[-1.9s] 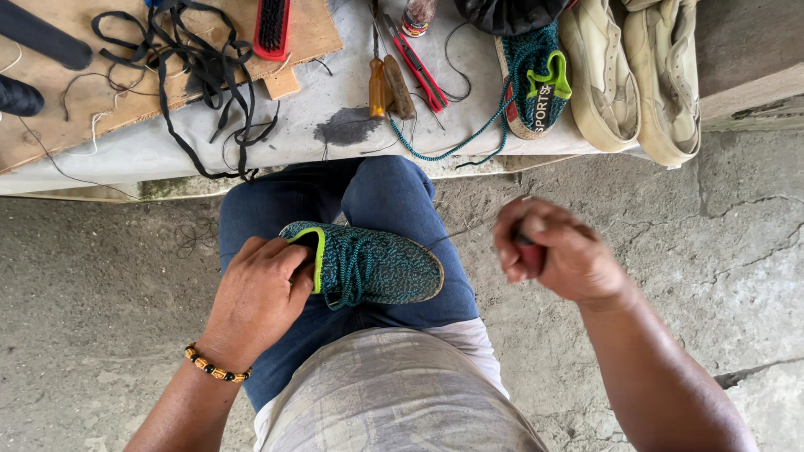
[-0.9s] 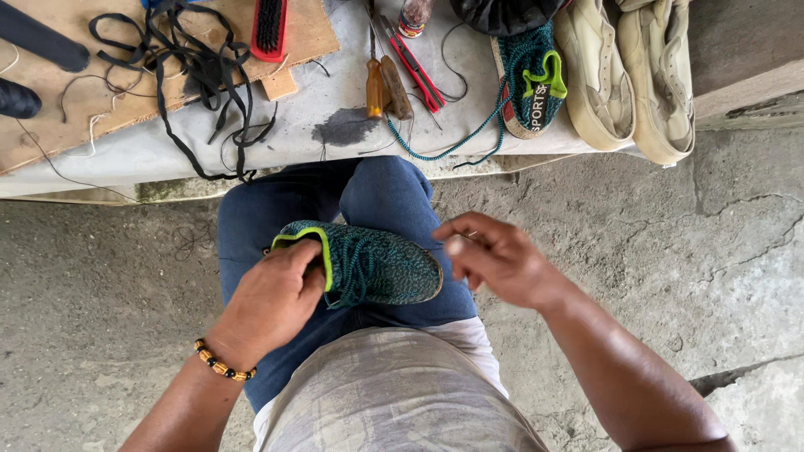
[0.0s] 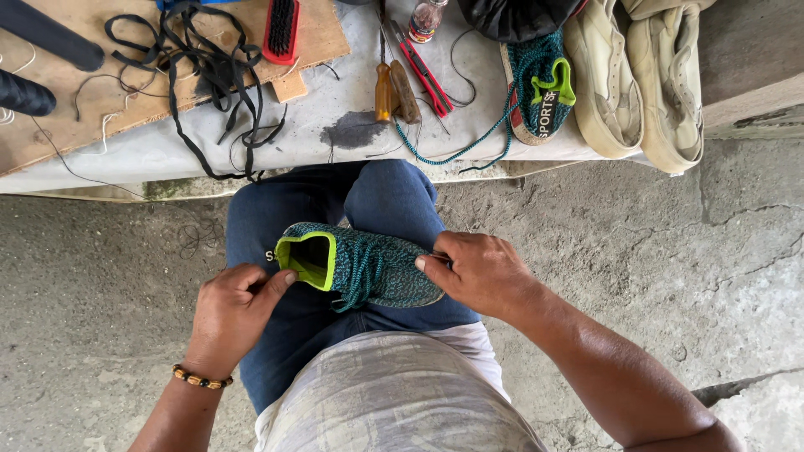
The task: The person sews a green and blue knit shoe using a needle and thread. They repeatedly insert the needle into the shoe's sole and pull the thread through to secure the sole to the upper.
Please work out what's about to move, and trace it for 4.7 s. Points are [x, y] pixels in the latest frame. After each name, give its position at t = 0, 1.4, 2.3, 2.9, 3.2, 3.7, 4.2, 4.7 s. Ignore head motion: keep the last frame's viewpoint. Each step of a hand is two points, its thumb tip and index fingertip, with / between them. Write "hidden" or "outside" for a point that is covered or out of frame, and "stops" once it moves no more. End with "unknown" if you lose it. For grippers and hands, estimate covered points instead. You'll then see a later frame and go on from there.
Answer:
teal knit shoe with lime collar: [361, 267] [356, 282] [359, 278] [360, 282] [359, 290] [357, 289] [362, 281] [357, 283]
red and black handled sewing awl: [442, 259] [457, 281] [460, 294] [444, 290] [442, 286] [433, 288] [447, 272] [453, 259]
left hand: [286, 272]/[265, 295] [340, 282]/[366, 282] [356, 293]/[373, 289] [346, 302]/[362, 301] [345, 315]/[360, 316] [346, 321]/[360, 319] [357, 287]/[340, 307] [347, 315]/[308, 300]
right hand: [422, 257]/[439, 260] [432, 293]/[427, 262] [454, 298]/[429, 281] [449, 290]/[433, 289] [448, 287]/[435, 291] [433, 291]/[427, 292] [443, 277]/[435, 276] [444, 272]/[437, 268]

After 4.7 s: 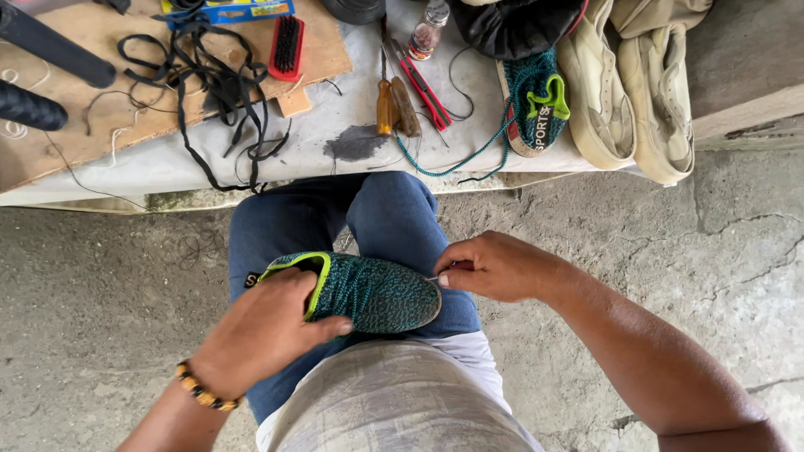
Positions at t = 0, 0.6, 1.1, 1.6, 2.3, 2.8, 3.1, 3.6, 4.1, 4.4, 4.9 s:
teal knit shoe with lime collar: [358, 293] [364, 293] [369, 288] [370, 303] [369, 302] [372, 291] [370, 290] [365, 285] [356, 280] [363, 279] [364, 271]
red and black handled sewing awl: [452, 269] [461, 267] [461, 273] [456, 278] [455, 292] [463, 285] [480, 266] [533, 260] [452, 278] [464, 276] [465, 262]
thin black sewing thread: hidden hidden hidden hidden hidden [445, 291] [459, 277] [482, 252] [383, 254] [327, 255] [241, 257]
left hand: [348, 325]/[309, 310] [302, 340]/[307, 330] [346, 290]/[347, 295] [376, 310]/[373, 326] [388, 294]/[387, 309] [381, 272]/[382, 286] [364, 277]/[366, 290] [360, 276]/[365, 288] [324, 292]/[330, 303] [327, 285]/[335, 290] [204, 251]/[208, 243]
right hand: [443, 281]/[437, 278] [451, 277]/[445, 273] [454, 281]/[442, 279] [450, 281]/[442, 279] [449, 295]/[459, 291] [448, 293]/[467, 292] [442, 289]/[484, 274] [514, 248]/[503, 265] [423, 304]/[438, 281] [431, 287]/[448, 276] [451, 271]/[454, 266]

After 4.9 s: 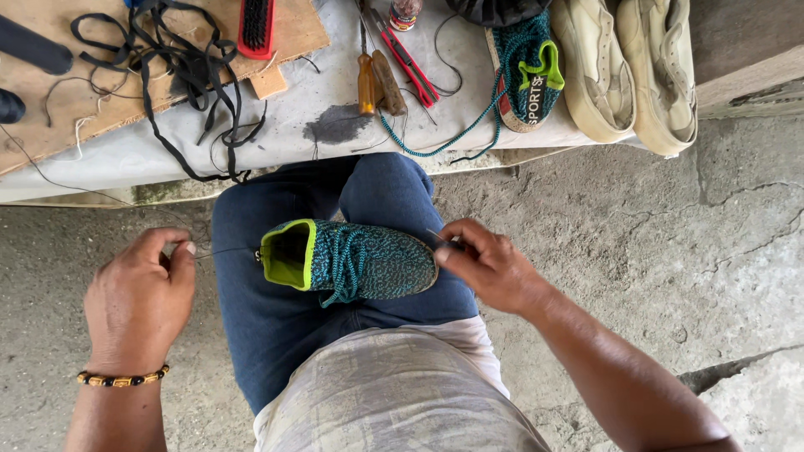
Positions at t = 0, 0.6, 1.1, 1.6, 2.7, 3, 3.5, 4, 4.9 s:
red and black handled sewing awl: [455, 246] [462, 236] [582, 219] [471, 258] [431, 250] [431, 252] [434, 249] [515, 229] [457, 269]
thin black sewing thread: [224, 251] [436, 241] [471, 209] [438, 241] [422, 246] [422, 248] [422, 243] [456, 219] [229, 285]
left hand: [184, 247]/[188, 238] [183, 253]/[194, 258] [285, 289]/[287, 274] [305, 285]/[298, 273] [272, 268]/[245, 308] [268, 268]/[245, 306] [268, 273]/[253, 308] [256, 259]/[243, 259] [358, 262]/[324, 267]
right hand: [440, 256]/[444, 251] [454, 242]/[445, 232] [591, 200]/[567, 137] [450, 243]/[433, 245] [410, 250]/[431, 254] [414, 250]/[430, 254] [416, 250]/[429, 251] [478, 225]/[485, 207] [420, 280]/[420, 246]

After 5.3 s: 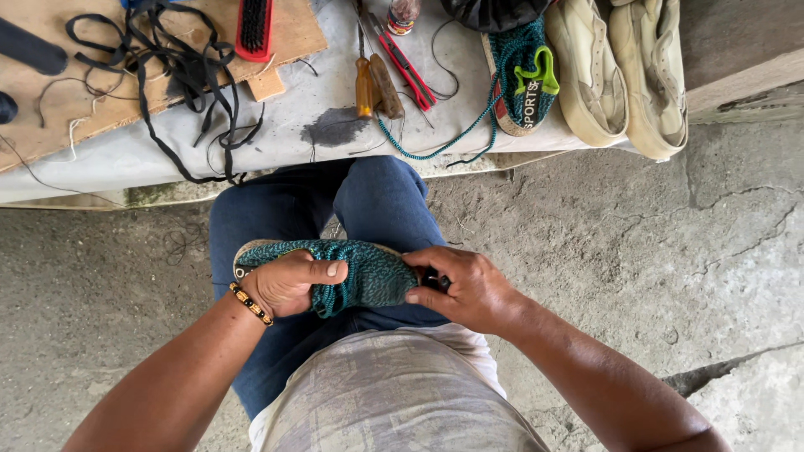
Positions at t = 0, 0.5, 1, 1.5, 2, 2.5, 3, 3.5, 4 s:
teal knit shoe with lime collar: [345, 272] [346, 280] [345, 282] [344, 284] [343, 287] [341, 291] [336, 291] stops
red and black handled sewing awl: [438, 279] [470, 288] [455, 290] [450, 286] [432, 278] [426, 278] [416, 281] [413, 285] hidden
left hand: [347, 276]/[364, 273] [346, 282]/[369, 277] [338, 287]/[352, 283] [340, 294]/[350, 292] [343, 310]/[350, 311] [345, 321]/[350, 320] [342, 320]/[345, 319] stops
right hand: [406, 293]/[405, 255] [456, 294]/[442, 269] [446, 293]/[422, 274] [445, 289]/[419, 275] [436, 277]/[425, 278] [427, 273]/[420, 279] [421, 280]/[418, 282] [418, 280]/[412, 282] [412, 284]/[407, 282]

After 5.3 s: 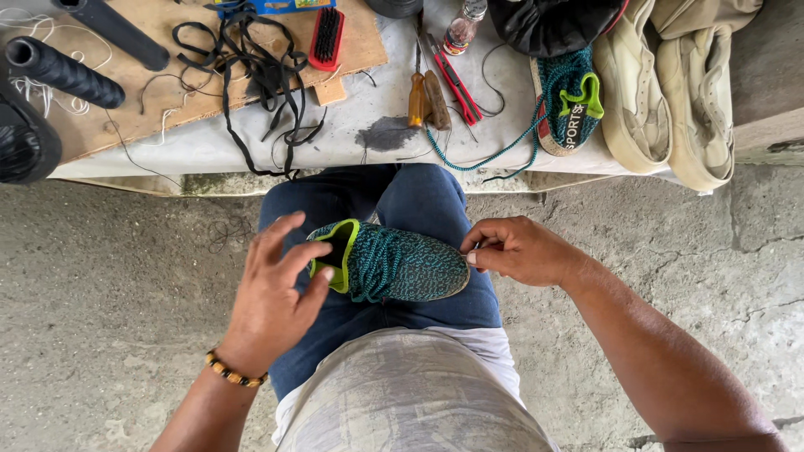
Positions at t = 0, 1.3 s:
left hand: [322, 269]/[323, 251] [367, 257]/[371, 260]

